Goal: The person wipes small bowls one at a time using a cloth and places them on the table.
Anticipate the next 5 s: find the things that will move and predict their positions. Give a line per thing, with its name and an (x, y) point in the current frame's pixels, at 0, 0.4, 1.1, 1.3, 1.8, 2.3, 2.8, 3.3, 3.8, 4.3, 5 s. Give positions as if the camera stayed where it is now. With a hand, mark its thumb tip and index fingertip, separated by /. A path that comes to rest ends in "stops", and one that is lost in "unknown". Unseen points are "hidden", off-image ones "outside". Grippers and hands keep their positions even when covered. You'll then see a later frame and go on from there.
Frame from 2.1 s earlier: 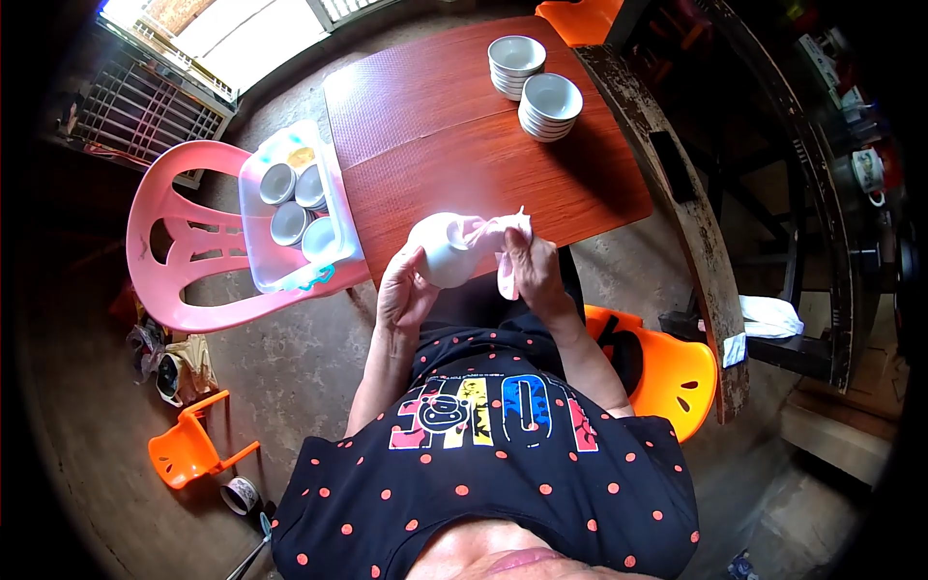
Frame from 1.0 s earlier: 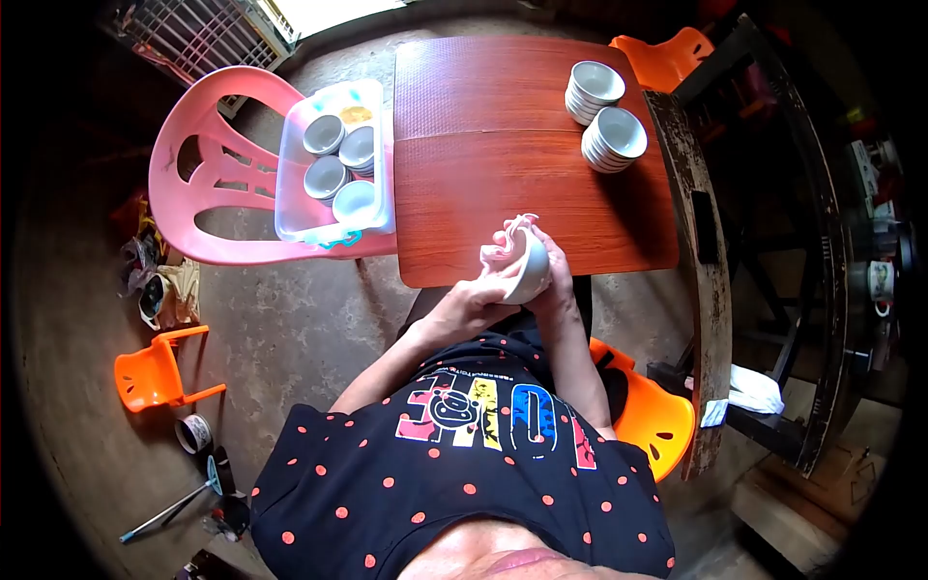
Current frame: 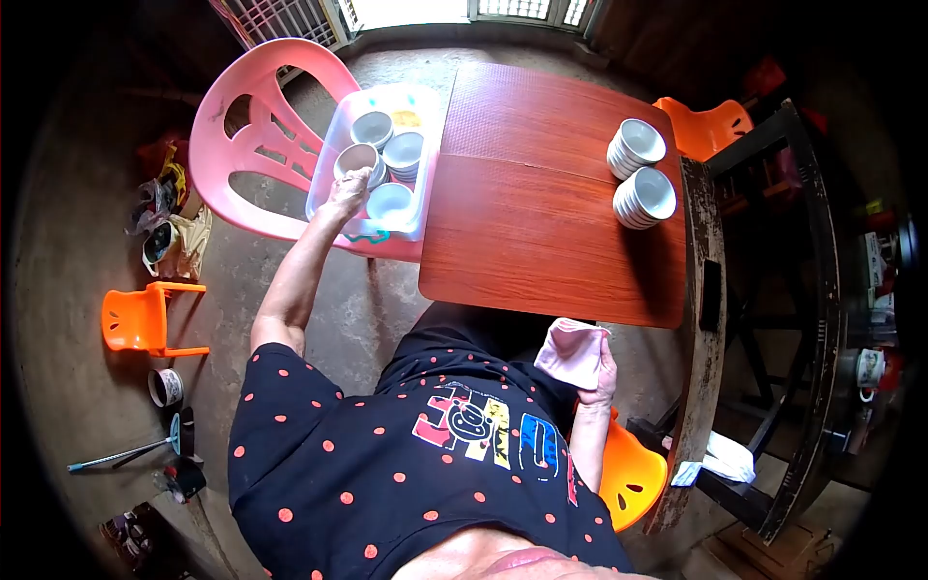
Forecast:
pink cloth: (571, 352) (584, 352) (670, 280) (668, 230) (632, 222) (555, 247) (591, 280) (604, 348) (554, 347) (540, 334) (575, 329)
stack of white bowls: (641, 202) (641, 202) (641, 202) (641, 202) (606, 214) (514, 243) stops
small white bowl: (652, 193) (652, 193) (652, 193) (652, 193) (611, 202) (517, 230) (519, 228) (535, 304) (539, 331) (542, 355) (542, 349)
left hand: (359, 184)/(368, 175) (364, 185)/(370, 181) (495, 173)/(492, 151) (616, 174)/(610, 181) (585, 178)/(599, 190) (492, 212)/(492, 203) (522, 260)/(523, 250) (514, 299)/(526, 289) (532, 373)/(536, 359) (532, 371)/(534, 359) (526, 353)/(532, 348)
right hand: (605, 338)/(595, 328) (615, 342)/(608, 331) (700, 289)/(690, 270) (693, 228)/(678, 215) (650, 213)/(631, 200) (583, 243)/(562, 225) (632, 297)/(618, 271) (594, 371)/(607, 329) (561, 341)/(559, 337) (545, 333)/(554, 331) (582, 326)/(570, 315)

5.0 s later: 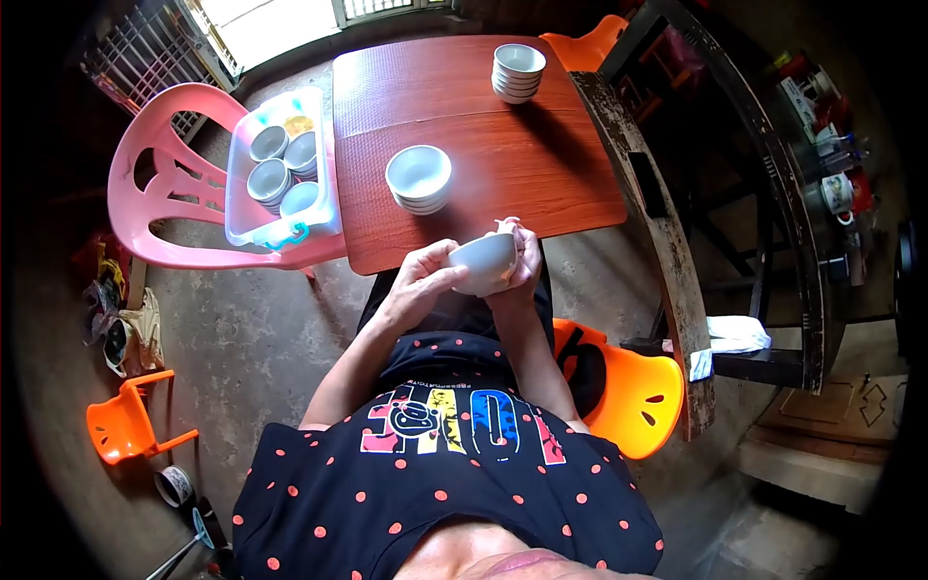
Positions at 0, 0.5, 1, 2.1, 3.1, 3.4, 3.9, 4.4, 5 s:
pink cloth: (510, 236) (510, 253) (518, 244) (474, 245) (452, 223) (479, 212) (504, 224) (489, 223) (460, 216)
small white bowl: (483, 264) (483, 273) (480, 265) hidden (455, 262) (452, 241) (470, 244) (468, 262) (437, 255)
left hand: (464, 267)/(469, 263) (474, 269)/(468, 273) (463, 263)/(464, 269) (480, 283)/(477, 268) (422, 244)/(448, 225) (434, 244)/(447, 230) (452, 261)/(461, 244) (453, 251)/(461, 248) (416, 228)/(450, 226)
right hand: (516, 229)/(500, 225) (495, 244)/(498, 233) (509, 238)/(498, 233) (471, 242)/(475, 235) (461, 229)/(448, 217) (470, 223)/(462, 209) (501, 214)/(481, 212) (482, 224)/(469, 217) (450, 249)/(449, 226)

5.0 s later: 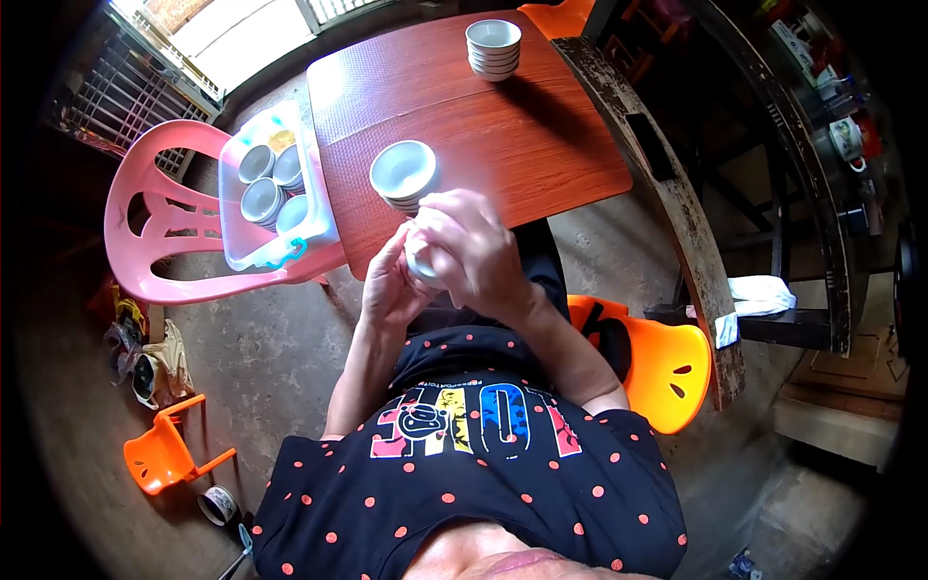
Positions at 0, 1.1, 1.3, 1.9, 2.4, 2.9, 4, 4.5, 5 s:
pink cloth: (439, 215) (447, 240) (498, 231) (468, 257) (484, 217) (497, 230) (461, 262) (491, 238) (453, 261)
small white bowl: (426, 257) (460, 267) (451, 238) (434, 239) (442, 240) (459, 245) (425, 248) (447, 255) (414, 248)
left hand: (401, 231)/(437, 223) (444, 265)/(454, 238) (417, 240)/(441, 219) (392, 237)/(428, 223) (414, 250)/(428, 222) (456, 274)/(456, 246) (378, 254)/(420, 224) (435, 291)/(453, 252) (372, 259)/(412, 223)
right hand: (434, 251)/(429, 227) (444, 220)/(434, 217) (476, 233)/(479, 206) (458, 268)/(451, 244) (466, 221)/(462, 193) (491, 204)/(466, 206) (457, 271)/(455, 230) (494, 217)/(463, 199) (447, 269)/(446, 225)

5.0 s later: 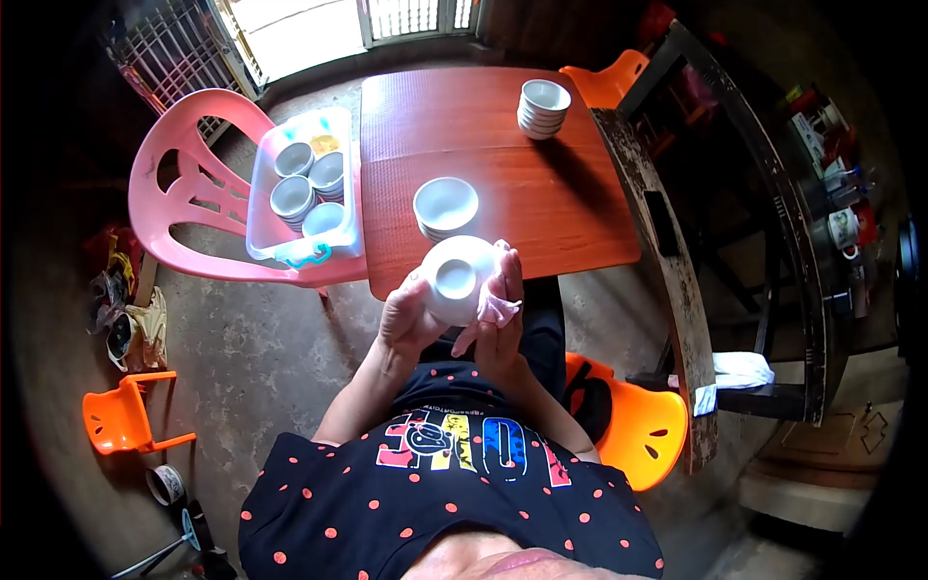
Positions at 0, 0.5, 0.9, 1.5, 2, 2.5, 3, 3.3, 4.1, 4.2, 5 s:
pink cloth: (496, 297) (518, 261) (490, 299) (506, 297) (507, 282) (507, 298) (494, 301) (507, 275) (511, 282) (499, 294) (515, 275)
small white bowl: (458, 278) (481, 285) (470, 309) (479, 302) (473, 281) (459, 299) (475, 306) (483, 302) (467, 282) (461, 278) (482, 294)
left hand: (420, 280)/(459, 256) (477, 325)/(486, 290) (449, 298)/(473, 276) (465, 315)/(477, 280) (453, 301)/(465, 270) (414, 286)/(449, 266) (459, 316)/(478, 280) (472, 327)/(488, 302) (432, 288)/(463, 262) (426, 286)/(460, 258) (458, 307)/(480, 286)
right hand: (488, 303)/(496, 264) (523, 262)/(509, 239) (489, 274)/(473, 257) (510, 276)/(485, 270) (514, 267)/(495, 245) (504, 297)/(490, 281) (492, 280)/(476, 265) (503, 262)/(478, 259) (503, 297)/(491, 272) (499, 302)/(490, 275) (513, 256)/(486, 242)

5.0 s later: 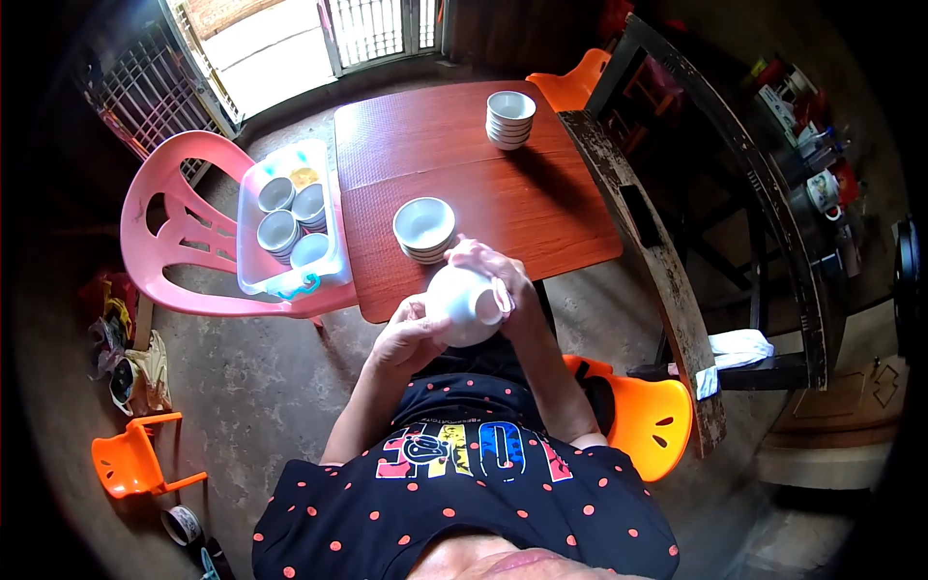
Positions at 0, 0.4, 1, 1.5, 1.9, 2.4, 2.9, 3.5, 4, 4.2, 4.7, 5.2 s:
pink cloth: (493, 283) (482, 291) (476, 313) (465, 284) (489, 274) (465, 299) (493, 288) (497, 267) (493, 265) (480, 257) (489, 271) (484, 289)
small white bowl: (464, 304) (465, 314) (470, 331) (464, 321) (462, 298) (445, 297) (455, 303) (472, 290) (471, 292) (454, 296) (427, 272) (428, 278)
left hand: (442, 319)/(462, 297) (442, 320)/(466, 301) (423, 328)/(456, 305) (436, 316)/(464, 296) (453, 322)/(468, 297) (404, 292)/(433, 275) (429, 311)/(453, 285) (472, 336)/(482, 315) (465, 332)/(477, 311) (427, 308)/(454, 278) (421, 284)/(429, 259) (422, 288)/(432, 264)
right hand: (488, 265)/(462, 254) (479, 271)/(449, 271) (459, 289)/(442, 283) (477, 271)/(449, 276) (498, 259)/(460, 256) (457, 310)/(449, 274) (486, 286)/(469, 265) (505, 252)/(470, 246) (503, 274)/(472, 246) (493, 253)/(464, 244) (482, 279)/(481, 260) (495, 287)/(487, 270)

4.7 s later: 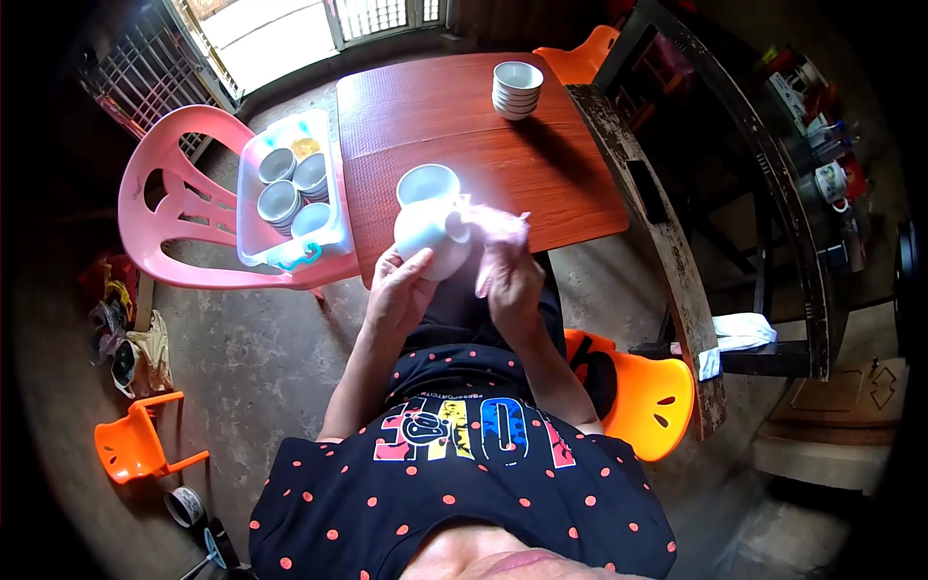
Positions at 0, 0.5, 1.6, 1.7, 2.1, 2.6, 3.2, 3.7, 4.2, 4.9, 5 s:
pink cloth: (496, 236) (490, 255) (494, 224) (491, 260) (445, 284) (442, 270) (465, 272) (475, 277) (483, 267) (459, 277) (470, 274)
small white bowl: (432, 238) (433, 243) (447, 244) (449, 254) (425, 267) (423, 265) (422, 262) (434, 260) (452, 260) (431, 244) (435, 252)
left hand: (425, 250)/(434, 224) (427, 253)/(438, 229) (399, 251)/(431, 226) (405, 252)/(425, 215) (409, 246)/(437, 227) (395, 231)/(443, 233) (400, 252)/(418, 216) (419, 252)/(427, 216) (450, 258)/(433, 215) (424, 239)/(424, 207) (434, 247)/(430, 213)
right hand: (489, 244)/(488, 225) (503, 253)/(494, 236) (516, 219)/(492, 211) (507, 228)/(479, 220) (440, 297)/(428, 293) (425, 287)/(421, 274) (484, 244)/(447, 246) (465, 274)/(448, 274) (500, 240)/(473, 233) (439, 294)/(439, 276) (446, 285)/(454, 263)

